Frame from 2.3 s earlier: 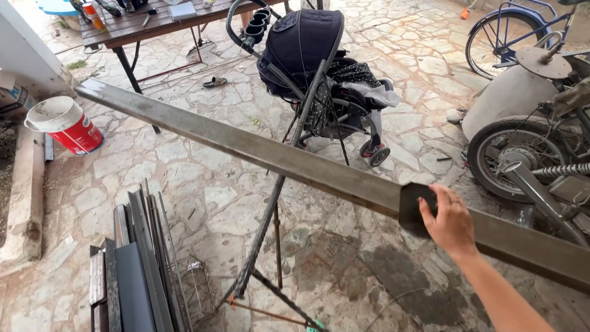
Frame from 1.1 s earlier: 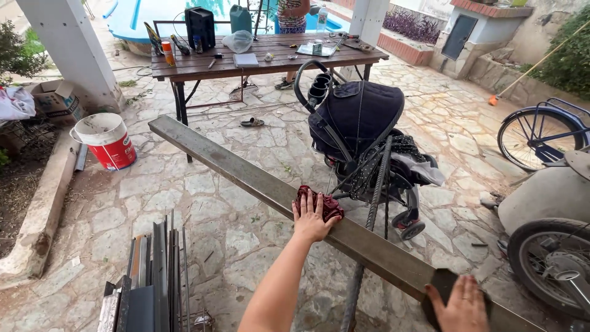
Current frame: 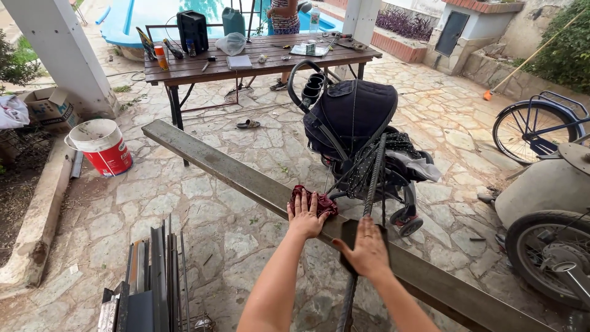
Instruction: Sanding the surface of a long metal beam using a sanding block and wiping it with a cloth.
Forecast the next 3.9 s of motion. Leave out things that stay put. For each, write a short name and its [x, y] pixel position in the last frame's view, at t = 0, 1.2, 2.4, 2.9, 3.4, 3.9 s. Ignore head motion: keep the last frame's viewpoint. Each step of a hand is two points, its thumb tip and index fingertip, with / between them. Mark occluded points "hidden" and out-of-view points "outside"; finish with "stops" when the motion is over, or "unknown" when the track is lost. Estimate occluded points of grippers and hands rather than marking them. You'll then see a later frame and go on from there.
dark sandpaper sheet: [363, 247] [522, 321] [387, 254] [378, 246] [364, 242] [397, 255]
right hand: [337, 242]/[365, 219] [487, 290]/[550, 313] [357, 245]/[384, 226] [347, 234]/[375, 220] [336, 230]/[360, 213] [367, 251]/[391, 227]

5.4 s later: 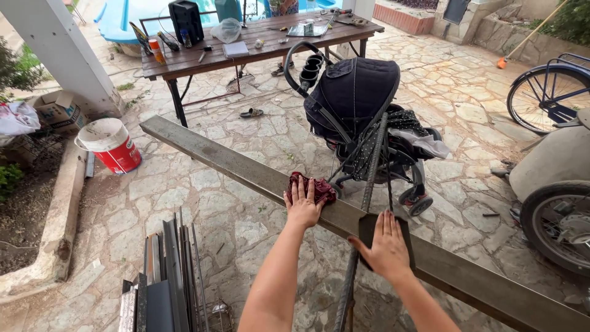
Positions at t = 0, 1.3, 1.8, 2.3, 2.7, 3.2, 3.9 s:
dark sandpaper sheet: [384, 243] [381, 245] [413, 245] [412, 241] [419, 245] [398, 248] [440, 270]
right hand: [353, 239]/[386, 215] [348, 243]/[372, 212] [373, 230]/[405, 212] [375, 228]/[407, 214] [380, 226]/[410, 216] [359, 243]/[392, 222] [400, 250]/[438, 240]

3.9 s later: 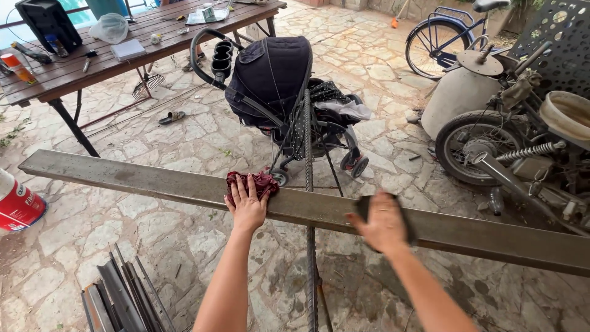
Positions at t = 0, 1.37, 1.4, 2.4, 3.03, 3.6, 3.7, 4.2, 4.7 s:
dark sandpaper sheet: [384, 222] [367, 210] [357, 209] [382, 228] [385, 209] [372, 218] [376, 210] [363, 213] [383, 220]
dark red cloth: [252, 187] [252, 187] [252, 186] [278, 202] stops
left hand: [270, 191]/[249, 175] [269, 191]/[249, 173] [268, 191]/[248, 173] [309, 198]/[274, 182] [300, 178]/[283, 176] [305, 178]/[282, 177] stops
right hand: [348, 216]/[377, 196] [336, 198]/[368, 183] [327, 198]/[356, 181] [350, 225]/[373, 195] [351, 201]/[376, 180] [338, 220]/[356, 189] [341, 208]/[361, 182] [331, 215]/[353, 186] [348, 216]/[370, 188]

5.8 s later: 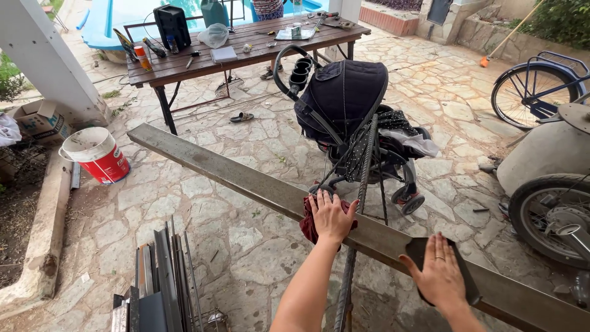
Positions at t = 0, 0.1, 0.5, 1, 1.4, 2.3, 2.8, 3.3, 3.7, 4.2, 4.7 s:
dark sandpaper sheet: [441, 269] [447, 263] [449, 260] [441, 266] [449, 277] [467, 272] [462, 263] [458, 268] [484, 272] [465, 271] [441, 279]
right hand: [403, 252]/[434, 232] [408, 242]/[440, 228] [411, 239]/[444, 227] [405, 250]/[437, 232] [413, 259]/[445, 239] [423, 248]/[459, 236] [422, 243]/[453, 230] [418, 260]/[452, 238] [442, 250]/[476, 239] [424, 256]/[462, 243] [403, 271]/[439, 248]

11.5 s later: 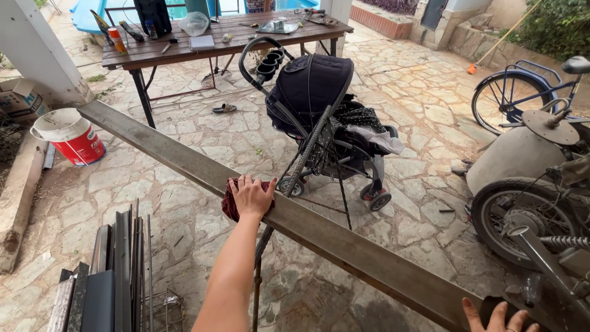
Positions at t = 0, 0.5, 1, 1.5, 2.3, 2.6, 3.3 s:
dark sandpaper sheet: [505, 315] [377, 265] [340, 260] [316, 258] [339, 266] [414, 261] [364, 285]
left hand: [276, 179]/[259, 182] [278, 182]/[263, 184] [276, 182]/[261, 186] [274, 184]/[261, 185] [278, 192]/[263, 182] stops
right hand: [469, 303]/[507, 305] [351, 256]/[383, 237] [316, 251]/[351, 228] [292, 247]/[326, 219] [312, 246]/[357, 233] [378, 227]/[423, 244] [341, 265]/[390, 249]

